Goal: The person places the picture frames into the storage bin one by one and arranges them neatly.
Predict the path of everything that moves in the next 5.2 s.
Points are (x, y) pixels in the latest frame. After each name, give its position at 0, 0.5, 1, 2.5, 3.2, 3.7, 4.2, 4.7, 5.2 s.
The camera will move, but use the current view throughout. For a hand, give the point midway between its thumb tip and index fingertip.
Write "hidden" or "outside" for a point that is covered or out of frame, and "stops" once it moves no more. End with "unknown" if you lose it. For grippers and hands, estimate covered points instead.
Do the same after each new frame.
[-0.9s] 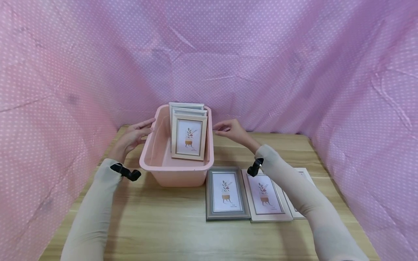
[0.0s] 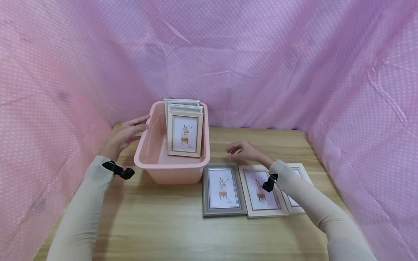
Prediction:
silver-gray picture frame: (223, 189) (223, 189) (223, 189) (222, 189) (223, 187) (223, 184) (223, 183) (223, 176) (224, 168)
right hand: (227, 155) (228, 163) (227, 168) (225, 168) (225, 165) (226, 161) (227, 159) (231, 152) (235, 146)

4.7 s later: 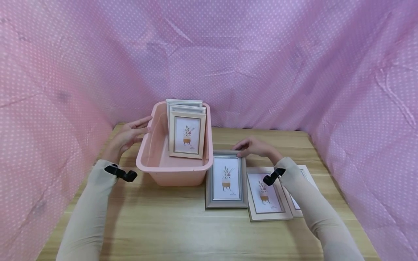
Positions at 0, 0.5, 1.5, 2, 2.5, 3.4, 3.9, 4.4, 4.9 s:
silver-gray picture frame: (226, 179) (227, 171) (227, 159) (231, 155) (235, 151) (242, 142) (244, 134) (242, 127) (238, 121)
right hand: (234, 154) (238, 148) (238, 137) (240, 131) (244, 127) (253, 117) (257, 107) (256, 98) (251, 90)

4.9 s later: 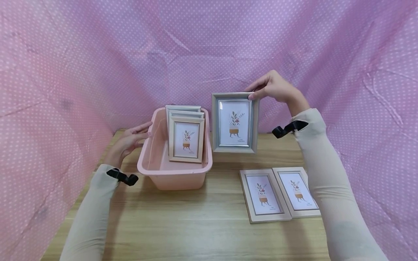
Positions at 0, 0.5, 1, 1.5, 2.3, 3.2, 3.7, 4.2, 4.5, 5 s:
silver-gray picture frame: (234, 123) (233, 119) (229, 114) (215, 112) (200, 112) (191, 115) (190, 117) (189, 122) (188, 125) (186, 129)
right hand: (246, 94) (245, 88) (243, 83) (232, 82) (219, 86) (209, 89) (208, 93) (204, 99) (202, 103) (198, 107)

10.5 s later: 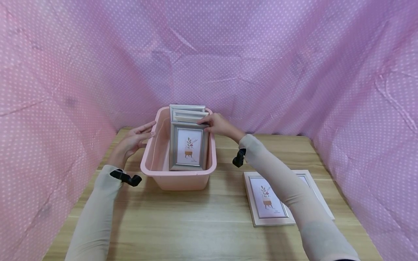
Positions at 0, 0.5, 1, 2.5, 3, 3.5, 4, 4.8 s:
right hand: (198, 126) (198, 127) (200, 127) (230, 147) (245, 158) (254, 167) (257, 175) (259, 178)

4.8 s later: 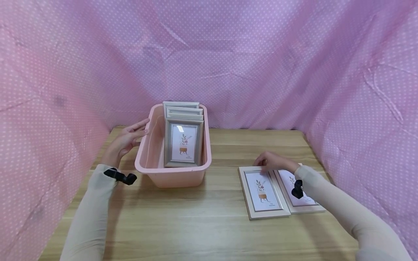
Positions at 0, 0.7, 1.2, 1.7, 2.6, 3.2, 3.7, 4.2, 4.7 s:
cream picture frame: (263, 191) (261, 191) (260, 189) (259, 185) (259, 180) (260, 178) (258, 171) (256, 167) (254, 164)
right hand: (257, 171) (257, 170) (254, 167) (253, 164) (257, 157) (259, 155) (260, 149) (260, 144) (261, 141)

